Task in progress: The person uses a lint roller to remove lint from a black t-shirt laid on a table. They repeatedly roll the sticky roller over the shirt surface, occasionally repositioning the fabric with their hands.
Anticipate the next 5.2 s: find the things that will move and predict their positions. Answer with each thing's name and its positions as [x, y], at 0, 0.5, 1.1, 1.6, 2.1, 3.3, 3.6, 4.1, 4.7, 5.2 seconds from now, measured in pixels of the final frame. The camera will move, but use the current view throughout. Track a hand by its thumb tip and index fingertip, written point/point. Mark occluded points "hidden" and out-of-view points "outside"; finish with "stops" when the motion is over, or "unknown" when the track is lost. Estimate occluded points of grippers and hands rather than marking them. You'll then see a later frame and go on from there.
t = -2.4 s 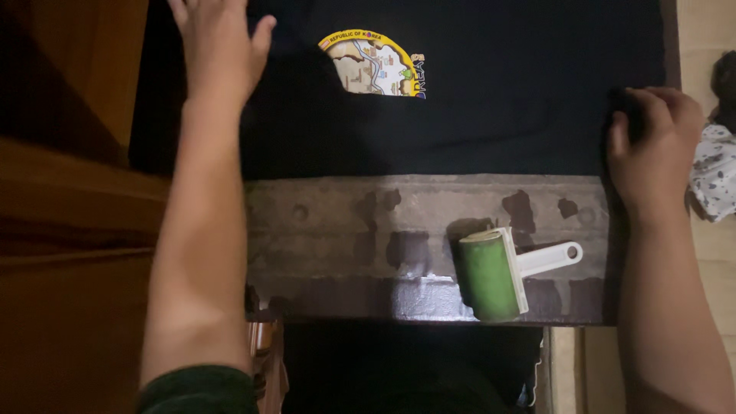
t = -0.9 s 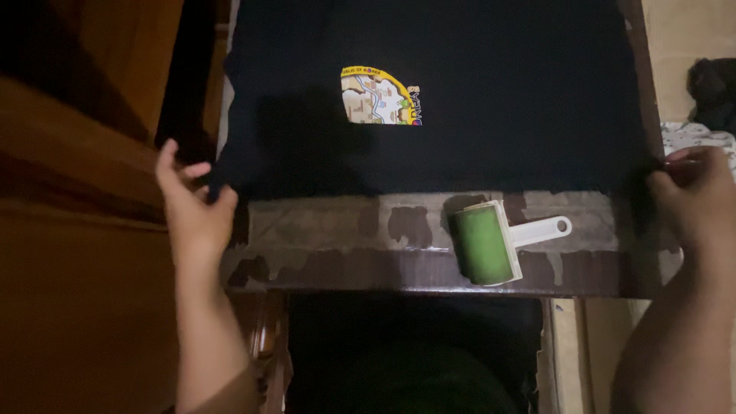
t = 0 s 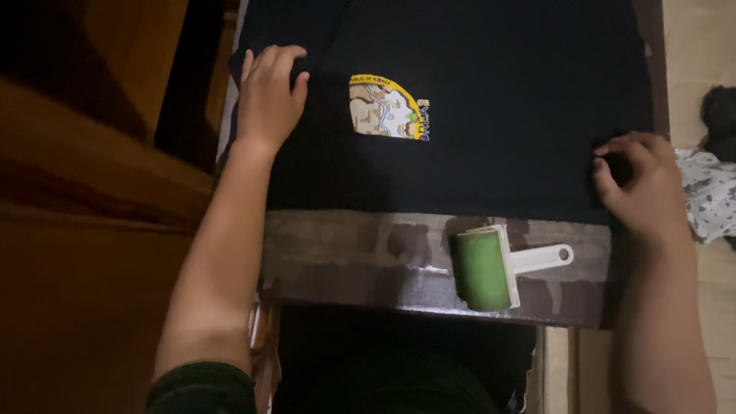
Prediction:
black t-shirt with Korea print: [442, 108] [446, 108] [442, 105] [446, 102] [446, 102] [451, 124] [451, 118] [448, 97] stops
left hand: [302, 74]/[299, 54] [309, 70]/[307, 53] [294, 59]/[288, 29] [336, 85]/[322, 55] [330, 14]/outside outside outside [329, 107]/[314, 72] [373, 118]/[372, 111] [368, 121]/[363, 114]
right hand: [599, 165]/[608, 155] [600, 171]/[606, 162] [613, 160]/[621, 153] [606, 158]/[636, 128] [570, 108]/[601, 65] [592, 29]/[618, 2] [603, 20]/outside [613, 153]/[637, 125] [650, 148]/[655, 142] [651, 160]/[652, 145]

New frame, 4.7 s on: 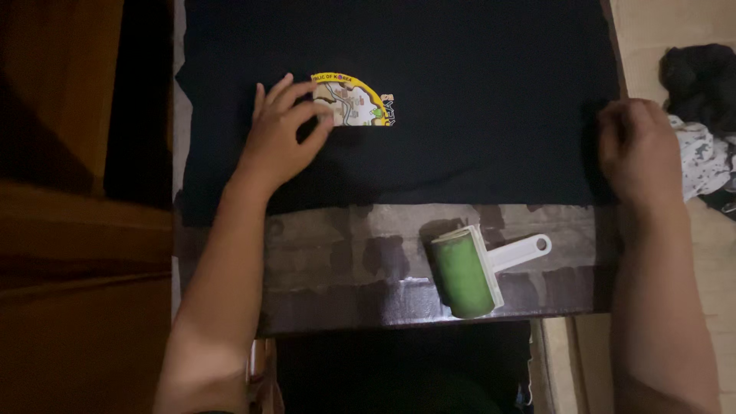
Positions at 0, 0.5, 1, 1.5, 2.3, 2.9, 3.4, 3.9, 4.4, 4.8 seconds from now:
black t-shirt with Korea print: [403, 94] [404, 91] [403, 87] [394, 83] [399, 80] [395, 81] [407, 88] [421, 96] [415, 104] [418, 113]
left hand: [329, 125]/[327, 117] [323, 128]/[317, 122] [330, 134]/[321, 123] [334, 135]/[336, 122] [342, 123]/[334, 111] [342, 124]/[334, 108] [304, 117]/[294, 91] [234, 200]/[196, 182] [213, 198]/[171, 171] [210, 213]/[161, 187]
right hand: [608, 128]/[612, 121] [610, 139]/[610, 123] [594, 141]/[596, 122] [608, 132]/[610, 118] [630, 108]/[696, 69] [624, 116]/[710, 69] [630, 122]/[701, 77] [626, 201]/[655, 190] [609, 187]/[645, 170] [620, 202]/[647, 188]

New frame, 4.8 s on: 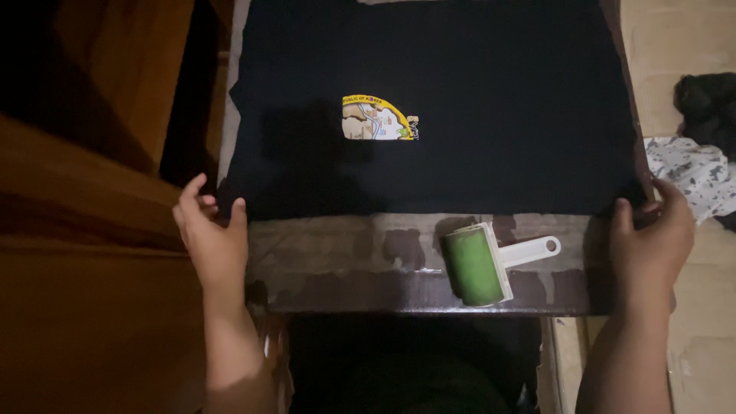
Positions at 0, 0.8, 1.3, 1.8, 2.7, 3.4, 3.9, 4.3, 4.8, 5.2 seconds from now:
green lint roller with white handle: [486, 262] [486, 262] [486, 262] [503, 262] [591, 151] [593, 174] [595, 195] [597, 167] [567, 194] [610, 134]
left hand: [240, 202]/[201, 175] [320, 94]/[298, 67] [379, 176]/[378, 164] [424, 206]/[417, 158] [452, 198]/[454, 148] [451, 201]/[451, 147] stops
right hand: [629, 206]/[655, 192] [553, 154]/[577, 119] [562, 163]/[589, 126] [520, 274]/[518, 247] [581, 181]/[595, 163] [586, 210]/[596, 186] [583, 243]/[615, 211] [593, 229]/[598, 210] [550, 233]/[544, 209] [587, 165]/[584, 142]

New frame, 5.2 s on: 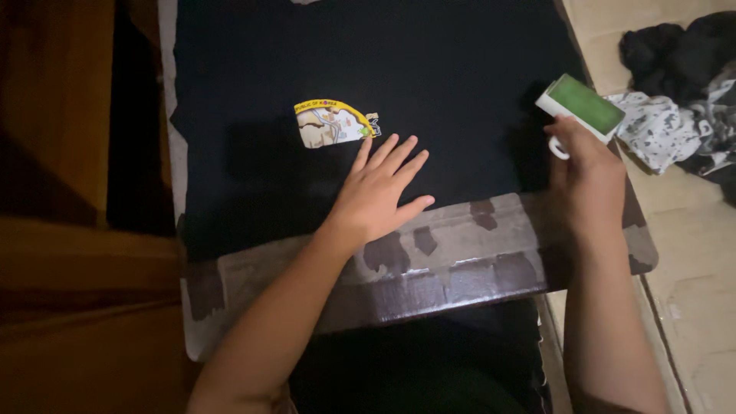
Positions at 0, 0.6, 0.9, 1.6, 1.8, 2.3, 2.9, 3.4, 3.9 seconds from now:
green lint roller with white handle: [578, 115] [533, 172] [562, 135] [549, 123] [533, 140] [530, 136] [499, 181] [491, 175] [491, 175]
left hand: [431, 202]/[422, 152] [433, 203]/[424, 150] [423, 184]/[420, 148] [429, 201]/[416, 147] [429, 201]/[416, 145] [431, 204]/[413, 142] [419, 182]/[408, 142] [373, 155]/[367, 138] [355, 150]/[346, 146]
right hand: [561, 148]/[556, 126] [525, 207]/[516, 180] [548, 167]/[542, 134] [531, 152]/[527, 122] [514, 172]/[507, 142] [507, 171]/[499, 145] [466, 225]/[464, 193] [584, 154]/[578, 120] [589, 124]/[587, 116]

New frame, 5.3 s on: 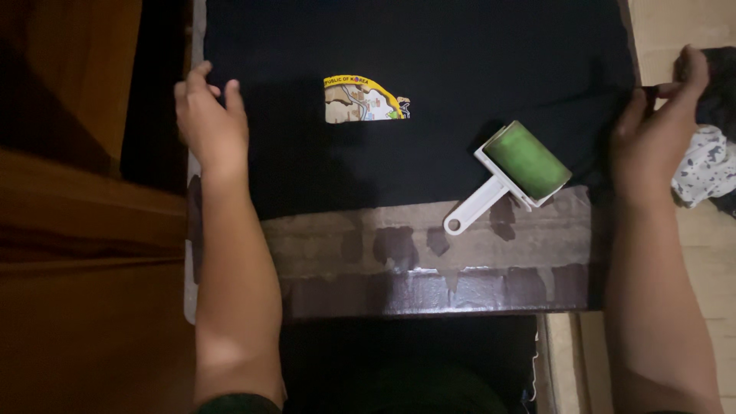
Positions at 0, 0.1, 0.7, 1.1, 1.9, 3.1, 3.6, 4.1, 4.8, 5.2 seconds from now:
green lint roller with white handle: [514, 171] [514, 171] [514, 171] [514, 171] [514, 171] [514, 171] [505, 152] [484, 122] [492, 143] [491, 147]
left hand: [227, 88]/[206, 71] [233, 90]/[200, 74] [196, 70]/[191, 69] [239, 76]/[220, 59] [366, 119]/[354, 117] [406, 134]/[394, 118] [452, 205]/[449, 176] [428, 178]/[425, 159] [430, 184]/[429, 167] [439, 187]/[429, 174]
right hand: [645, 107]/[686, 65] [633, 111]/[678, 62] [634, 94]/[674, 53] [612, 102]/[649, 66] [640, 147]/[658, 124] [617, 99]/[634, 79] [609, 171]/[635, 153] [648, 173]/[657, 162] [652, 165]/[657, 166] [554, 134]/[586, 99]

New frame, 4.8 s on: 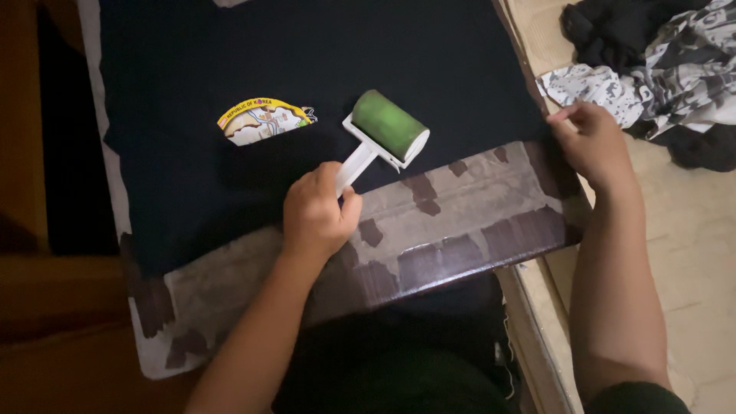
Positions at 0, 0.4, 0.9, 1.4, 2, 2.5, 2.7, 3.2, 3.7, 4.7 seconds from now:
green lint roller with white handle: [381, 137] [384, 141] [365, 157] [351, 174] [352, 161] [291, 208] [338, 158] [311, 193] [320, 170] [107, 253]
left hand: [346, 187]/[339, 172] [356, 188]/[343, 178] [355, 191]/[334, 178] [335, 202]/[316, 189] [342, 191]/[327, 163] [289, 236]/[267, 207] [333, 186]/[314, 161] [308, 220]/[288, 193] [321, 195]/[300, 190] [132, 273]/[104, 270]
right hand: [551, 119]/[557, 119] [455, 112]/[475, 73] [447, 110]/[473, 69] [464, 117]/[469, 101] [450, 117]/[464, 91] [445, 119]/[472, 75] [458, 113]/[470, 80] [451, 129]/[462, 92] [418, 143]/[423, 106] [270, 149]/[267, 128]

